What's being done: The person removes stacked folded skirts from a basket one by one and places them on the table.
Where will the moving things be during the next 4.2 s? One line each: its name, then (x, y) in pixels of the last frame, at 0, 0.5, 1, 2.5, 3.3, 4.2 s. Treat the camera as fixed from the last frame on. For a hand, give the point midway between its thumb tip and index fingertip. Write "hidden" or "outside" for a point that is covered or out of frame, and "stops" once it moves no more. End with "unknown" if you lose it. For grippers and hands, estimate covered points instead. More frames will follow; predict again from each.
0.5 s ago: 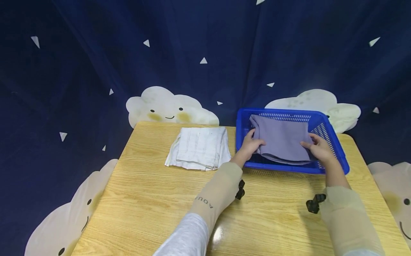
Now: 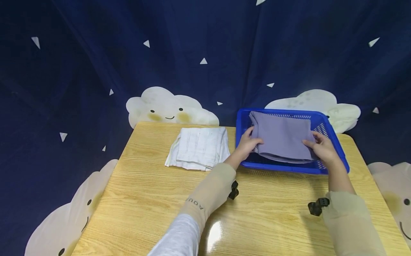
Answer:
folded purple skirt: (282, 137) (279, 135) (274, 135) (255, 141) (244, 147) (231, 155)
left hand: (262, 134) (257, 133) (250, 134) (230, 141) (217, 147) (204, 156)
right hand: (308, 134) (307, 132) (300, 134) (281, 140) (269, 147) (257, 155)

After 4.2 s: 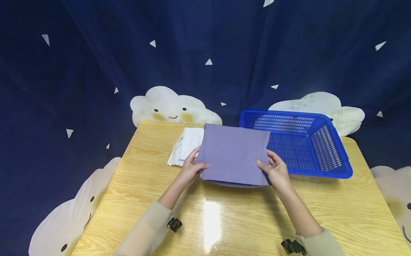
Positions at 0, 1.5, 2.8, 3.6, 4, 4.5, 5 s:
folded purple skirt: (234, 155) (210, 167) (199, 182) (196, 191) (194, 194) (193, 196) (193, 197)
left hand: (207, 156) (186, 169) (173, 185) (171, 194) (170, 197) stops
right hand: (260, 156) (235, 167) (221, 181) (218, 192) (216, 196) (216, 198) (216, 200)

